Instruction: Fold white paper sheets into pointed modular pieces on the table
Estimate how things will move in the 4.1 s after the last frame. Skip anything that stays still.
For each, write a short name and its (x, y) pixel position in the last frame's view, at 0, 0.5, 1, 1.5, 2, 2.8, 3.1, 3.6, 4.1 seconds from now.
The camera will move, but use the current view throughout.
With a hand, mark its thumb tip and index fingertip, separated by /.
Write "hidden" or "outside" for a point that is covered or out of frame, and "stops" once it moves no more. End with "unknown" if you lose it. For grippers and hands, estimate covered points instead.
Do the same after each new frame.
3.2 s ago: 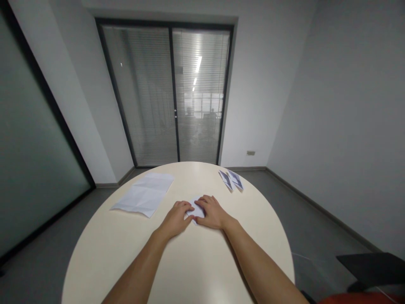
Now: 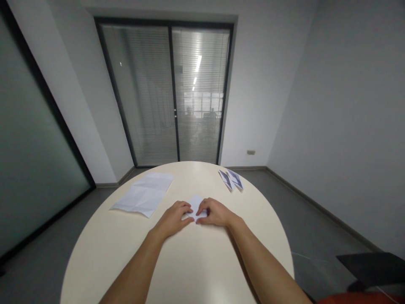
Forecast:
left hand: (192, 218)/(193, 213) (192, 212)/(193, 213) (192, 212)/(195, 212) (189, 208)/(192, 209) (187, 205)/(189, 204) (186, 208)/(191, 203) (186, 212)/(195, 209) stops
right hand: (198, 223)/(197, 216) (198, 218)/(195, 215) (197, 213)/(196, 214) (200, 208)/(199, 210) (202, 204)/(197, 202) (200, 208)/(194, 204) (204, 205)/(199, 203) (208, 201)/(208, 202) (208, 203)/(207, 204)

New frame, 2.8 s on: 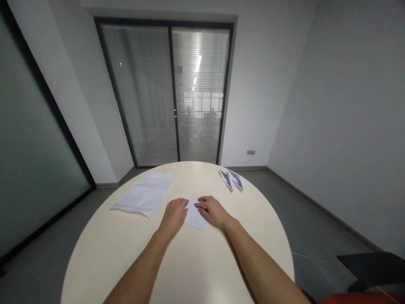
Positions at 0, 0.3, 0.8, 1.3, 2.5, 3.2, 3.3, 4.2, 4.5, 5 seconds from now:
folded white paper boat: (195, 215) (196, 216) (197, 214) (197, 214) (194, 225) (193, 205) stops
left hand: (185, 209)/(190, 204) (186, 213)/(194, 210) (189, 212)/(193, 208) (189, 212)/(193, 208) (191, 212)/(194, 208) (184, 198)/(186, 197) (184, 198)/(186, 197) (184, 214)/(192, 207) (187, 215)/(191, 213) (186, 213)/(191, 209)
right hand: (200, 209)/(194, 205) (203, 206)/(198, 204) (207, 202)/(208, 203) (208, 204)/(207, 205) (198, 204)/(199, 200) (201, 202)/(199, 200) (203, 199)/(200, 197) (205, 214)/(196, 211) (203, 217)/(195, 211) (203, 211)/(197, 209)

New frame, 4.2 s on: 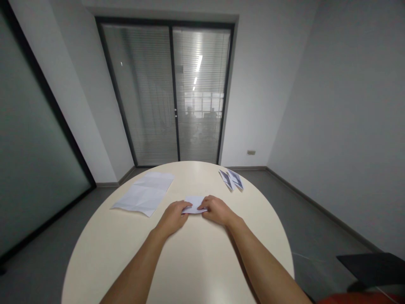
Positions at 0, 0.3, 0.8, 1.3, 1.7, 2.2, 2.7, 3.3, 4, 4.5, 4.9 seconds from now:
right hand: (206, 213)/(196, 210) (203, 217)/(196, 210) (204, 211)/(197, 209) (203, 207)/(203, 209) (205, 206)/(198, 197) (204, 207)/(196, 204) (200, 209)/(193, 207) (193, 220)/(191, 202) (200, 211)/(197, 198) (197, 216)/(193, 201) (198, 216)/(193, 201)

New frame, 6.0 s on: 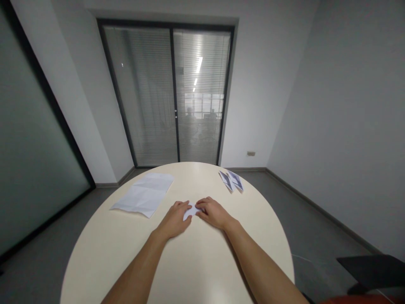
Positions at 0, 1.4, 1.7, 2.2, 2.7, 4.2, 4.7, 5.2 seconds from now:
left hand: (190, 216)/(193, 206) (188, 208)/(192, 201) (189, 212)/(195, 204) (194, 215)/(199, 214) (191, 215)/(194, 213) (194, 214)/(196, 215) (190, 213)/(192, 206) (192, 214)/(191, 205)
right hand: (196, 213)/(194, 210) (202, 201)/(198, 196) (204, 201)/(198, 198) (201, 207)/(197, 202) (199, 210)/(194, 208) unknown

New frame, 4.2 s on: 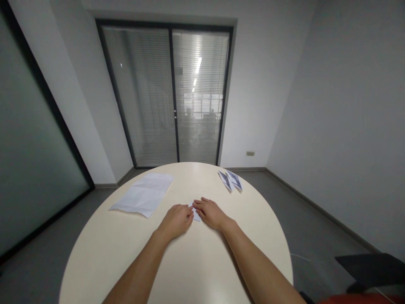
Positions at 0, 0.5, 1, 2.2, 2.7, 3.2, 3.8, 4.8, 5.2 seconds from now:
folded white paper boat: (196, 213) (191, 211) (192, 212) (193, 209) (193, 210) (193, 202) (192, 201) (192, 202) (192, 206)
left hand: (193, 214)/(195, 215) (189, 213)/(191, 206) (190, 214)/(190, 205) (188, 212)/(187, 204) (189, 212)/(188, 205) (187, 204)/(188, 198) (189, 202)/(192, 200) (188, 201)/(191, 200) (186, 199)/(189, 198)

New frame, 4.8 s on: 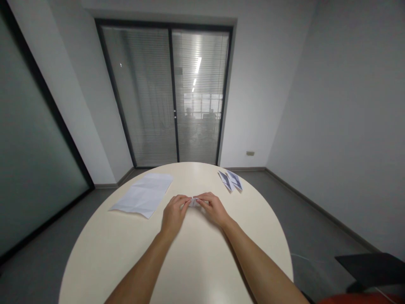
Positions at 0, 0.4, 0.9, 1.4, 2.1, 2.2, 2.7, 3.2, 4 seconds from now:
left hand: (189, 201)/(192, 200) (187, 199)/(190, 199) (180, 196)/(181, 195) (176, 196)/(175, 195) (182, 203)/(182, 189) (184, 204)/(187, 189) (191, 212)/(189, 201) (188, 214)/(188, 202) (185, 209)/(181, 198)
right hand: (197, 200)/(192, 199) (199, 199)/(195, 198) (204, 194)/(202, 194) (209, 195)/(207, 193) (209, 200)/(203, 198) (209, 200)/(203, 198) (209, 202)/(204, 199) (191, 213)/(189, 203) (199, 211)/(197, 199)

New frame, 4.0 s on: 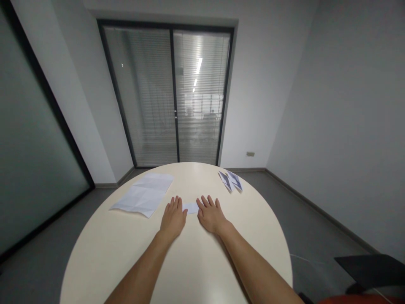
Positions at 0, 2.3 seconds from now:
folded white paper boat: (191, 208) (213, 180)
flat white paper sheet: (144, 194) (162, 196)
left hand: (184, 210)/(181, 199) (190, 211)/(188, 208)
right hand: (198, 211)/(196, 200) (215, 192)/(214, 189)

